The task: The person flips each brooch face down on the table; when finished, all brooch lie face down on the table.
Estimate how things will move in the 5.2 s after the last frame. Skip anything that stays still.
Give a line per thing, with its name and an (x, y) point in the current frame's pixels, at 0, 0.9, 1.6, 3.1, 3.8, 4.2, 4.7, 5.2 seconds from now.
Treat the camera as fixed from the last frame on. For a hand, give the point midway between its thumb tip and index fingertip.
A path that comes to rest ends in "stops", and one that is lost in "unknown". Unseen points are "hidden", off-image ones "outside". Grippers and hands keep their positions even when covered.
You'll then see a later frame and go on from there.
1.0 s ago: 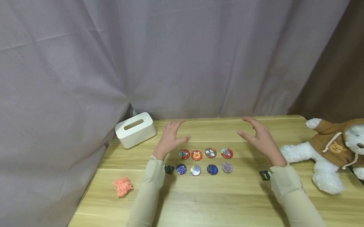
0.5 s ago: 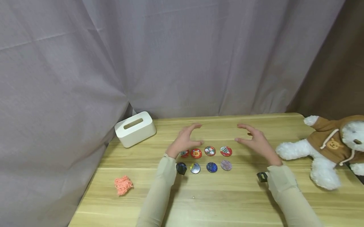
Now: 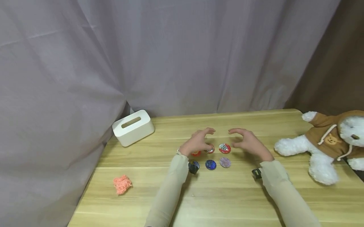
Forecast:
left hand: (220, 139) (227, 149) (228, 149) (229, 146) (228, 148) (226, 145) (221, 143) (212, 148)
right hand: (236, 138) (235, 149) (233, 148) (234, 147) (232, 149) (233, 144) (225, 141) (218, 147)

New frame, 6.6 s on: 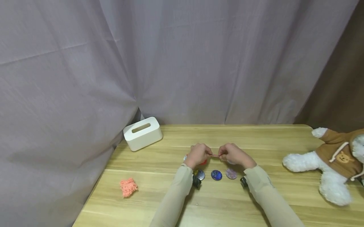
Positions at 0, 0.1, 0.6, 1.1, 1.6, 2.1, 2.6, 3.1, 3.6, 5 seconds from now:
left hand: (217, 156) (217, 154) (218, 151) (218, 154) (220, 158) (220, 159) (218, 158) (209, 154) (203, 156) (204, 162)
right hand: (225, 157) (226, 155) (225, 152) (226, 154) (225, 158) (225, 158) (224, 157) (214, 153) (211, 156) (210, 162)

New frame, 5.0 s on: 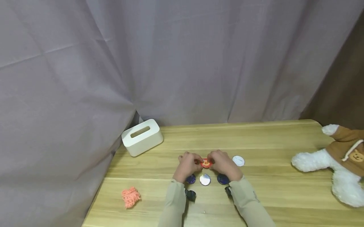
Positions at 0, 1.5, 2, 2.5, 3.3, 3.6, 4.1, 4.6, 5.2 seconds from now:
left hand: (208, 165) (210, 159) (209, 159) (210, 160) (208, 159) (205, 158) (197, 161) (196, 163) (197, 165)
right hand: (215, 165) (215, 159) (214, 158) (214, 159) (213, 159) (211, 157) (202, 160) (202, 165) (202, 164)

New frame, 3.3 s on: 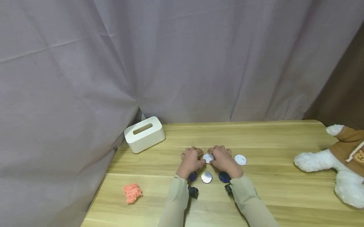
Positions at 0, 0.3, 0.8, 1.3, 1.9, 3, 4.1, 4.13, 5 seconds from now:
left hand: (210, 157) (206, 156) (199, 159) (197, 161) (199, 163) (197, 157) stops
right hand: (215, 157) (213, 155) (204, 158) (204, 163) (203, 162) (204, 156) (204, 159) stops

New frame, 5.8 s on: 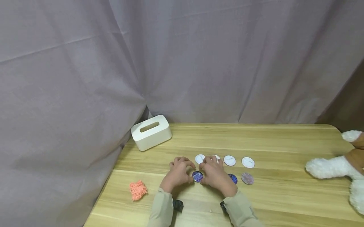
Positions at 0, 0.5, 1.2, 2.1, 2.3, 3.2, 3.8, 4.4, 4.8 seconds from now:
left hand: (200, 174) (201, 177) (200, 175) (204, 172) (204, 172) (208, 172) (215, 180) stops
right hand: (206, 177) (207, 178) (207, 176) (208, 173) (208, 172) (214, 170) (221, 180) stops

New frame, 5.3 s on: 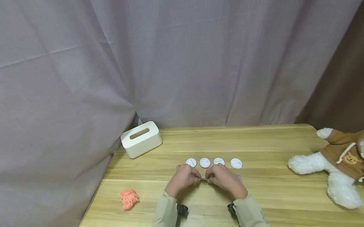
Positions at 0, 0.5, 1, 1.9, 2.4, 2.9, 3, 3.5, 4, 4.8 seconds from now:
left hand: (206, 178) (207, 177) (207, 175) (209, 177) (208, 179) (210, 171) (211, 171) (223, 177) (224, 181) (221, 176)
right hand: (213, 179) (213, 177) (212, 173) (213, 175) (215, 179) (214, 170) (217, 169) (227, 176) (230, 182) (229, 178)

